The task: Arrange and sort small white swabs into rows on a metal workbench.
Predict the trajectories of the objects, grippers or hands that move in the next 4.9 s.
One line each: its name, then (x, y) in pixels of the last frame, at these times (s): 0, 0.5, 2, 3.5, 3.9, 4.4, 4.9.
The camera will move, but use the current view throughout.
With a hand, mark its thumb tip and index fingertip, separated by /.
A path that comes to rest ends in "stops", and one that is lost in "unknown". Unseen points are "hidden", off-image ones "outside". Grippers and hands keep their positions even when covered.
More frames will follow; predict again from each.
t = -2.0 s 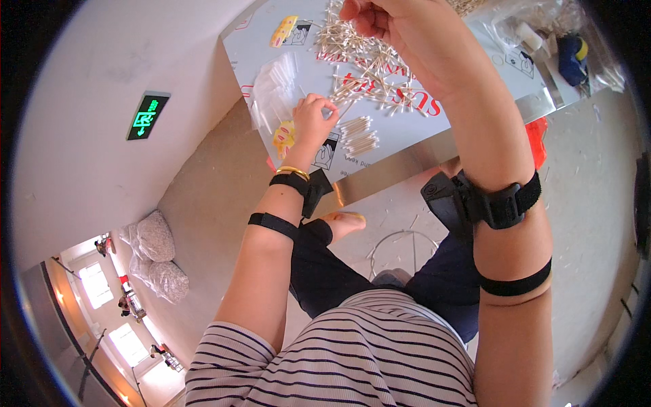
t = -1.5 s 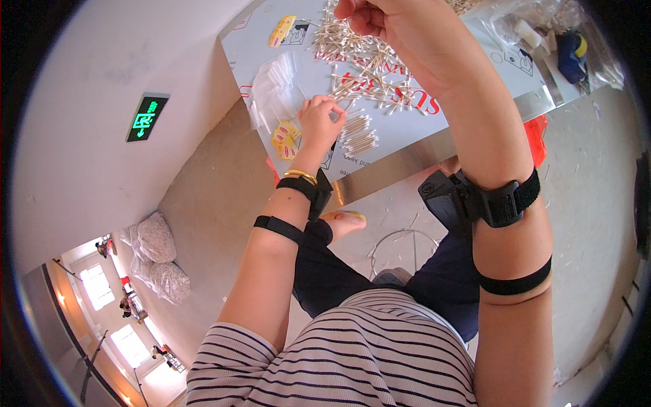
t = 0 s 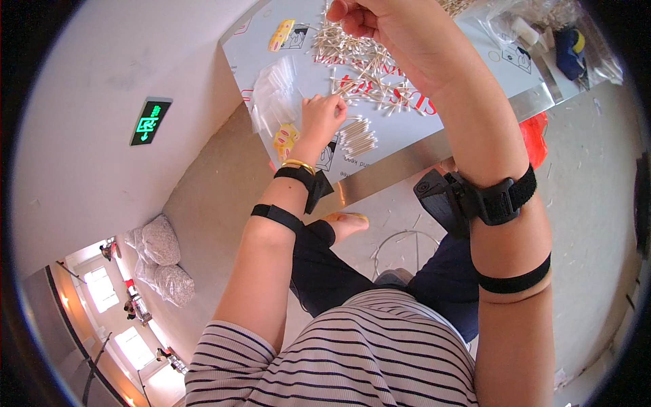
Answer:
white-tipped cotton swab: (348, 100) (341, 104) (401, 128) (350, 123) (352, 123) hidden hidden
left hand: (343, 112)/(341, 111) (329, 106)/(327, 103) (391, 103)/(406, 98) (343, 120)/(337, 118) (349, 129)/(341, 125) stops

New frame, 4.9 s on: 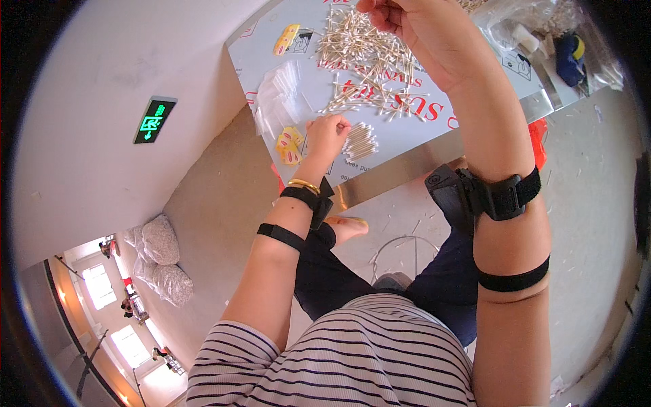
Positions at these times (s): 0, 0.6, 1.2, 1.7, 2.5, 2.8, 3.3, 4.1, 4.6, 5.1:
white-tipped cotton swab: (346, 109) (349, 111) (352, 125) (351, 127) hidden hidden hidden hidden hidden hidden
white-tipped cotton swab: hidden hidden hidden hidden hidden (350, 96) (346, 120) stops
left hand: (348, 133)/(347, 130) (342, 119)/(342, 115) (342, 124)/(340, 122) (345, 117)/(344, 117) (345, 113)/(346, 109) (348, 106)/(348, 104) (342, 119)/(337, 118) (329, 115)/(325, 116) (335, 113)/(332, 110) (337, 114)/(333, 111)

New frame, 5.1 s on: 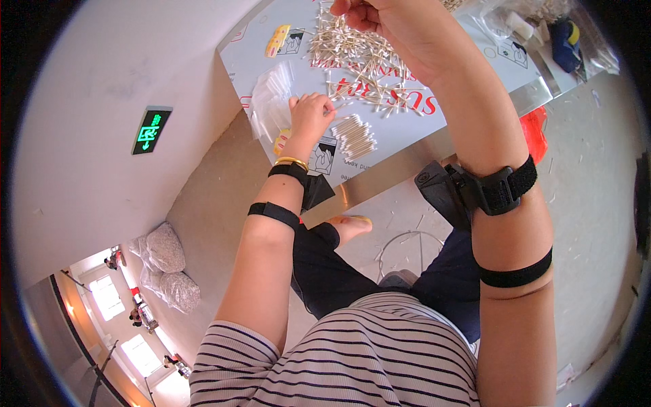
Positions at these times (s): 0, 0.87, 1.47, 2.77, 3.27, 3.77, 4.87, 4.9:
white-tipped cotton swab: (342, 105) (340, 114) (335, 120) (341, 118) hidden hidden hidden hidden
white-tipped cotton swab: hidden hidden hidden (325, 109) (327, 101) (344, 95) (332, 105) (334, 106)
left hand: (333, 113)/(329, 110) (322, 115)/(328, 111) (315, 133)/(318, 128) (314, 124)/(311, 122) (322, 118)/(321, 117) (344, 102)/(335, 94) (323, 93)/(322, 96) (324, 96)/(321, 99)
right hand: outside outside outside/(316, 2) outside/(321, 2) outside stops

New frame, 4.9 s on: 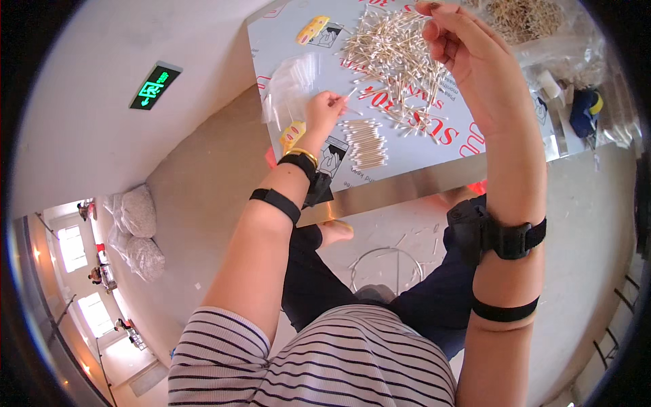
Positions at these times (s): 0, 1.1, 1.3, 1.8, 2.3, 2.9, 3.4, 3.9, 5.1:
white-tipped cotton swab: hidden (360, 97) (360, 101) (364, 119) (359, 121) hidden hidden hidden hidden
white-tipped cotton swab: hidden hidden hidden hidden hidden (394, 112) (365, 110) (357, 114) (361, 115)
left hand: (347, 99)/(342, 101) (349, 103)/(344, 102) (354, 108)/(349, 105) (360, 121)/(353, 118) (363, 110)/(359, 107) (390, 111)/(385, 107) (355, 107)/(352, 105) (347, 113)/(345, 108) (365, 102)/(367, 98)
right hand: (441, 11)/(426, 13) (429, 14)/(411, 17) (432, 15)/(413, 17) (429, 16)/(410, 17) (425, 15)/(406, 18) (429, 14)/(411, 19) (425, 12)/(405, 18) (422, 12)/(403, 18) (439, 12)/(417, 15)

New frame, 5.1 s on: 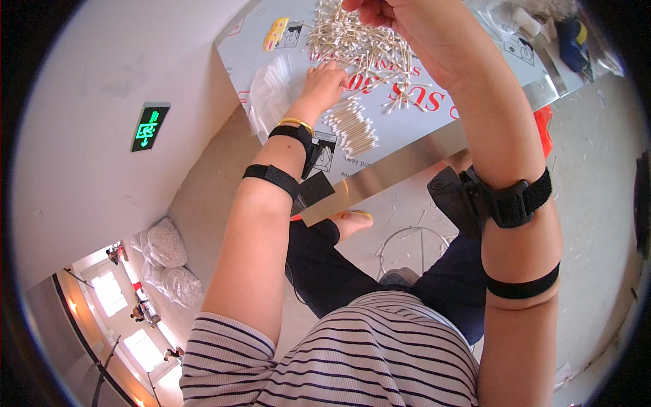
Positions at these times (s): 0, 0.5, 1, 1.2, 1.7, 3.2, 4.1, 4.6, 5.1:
white-tipped cotton swab: hidden hidden hidden hidden (375, 83) (297, 78) (284, 87) (297, 90) (335, 100)
left hand: (342, 89)/(342, 85) (435, 106)/(430, 97) (396, 86)/(392, 79) (347, 93)/(339, 88) (374, 90)/(366, 89) (278, 95)/(272, 84) (288, 92)/(279, 77) (275, 93)/(275, 80) (327, 104)/(324, 102)
right hand: outside outside outside outside outside (336, 61)/(333, 74) (318, 71)/(335, 104) (320, 81)/(339, 111) (340, 18)/(333, 45)

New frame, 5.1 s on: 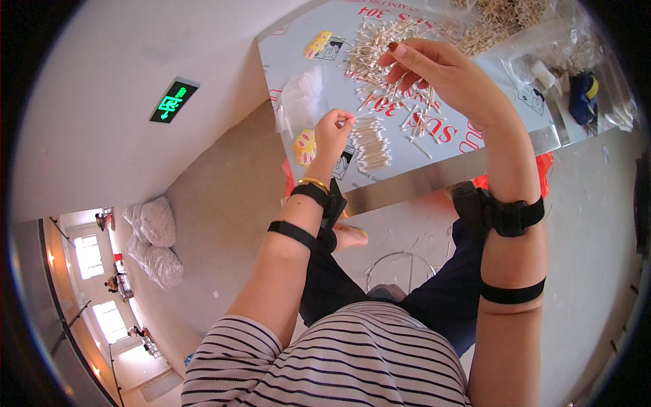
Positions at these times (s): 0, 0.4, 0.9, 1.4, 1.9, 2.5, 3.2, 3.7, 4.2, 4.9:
white-tipped cotton swab: hidden hidden (367, 101) (366, 103) (365, 106) (363, 118) (362, 118) (359, 119) hidden hidden
right hand: (393, 48)/(380, 66) (388, 48)/(375, 67) (378, 52)/(371, 70) (378, 54)/(373, 74) (376, 55)/(373, 74) (375, 57)/(371, 74) (374, 60)/(372, 75) stops

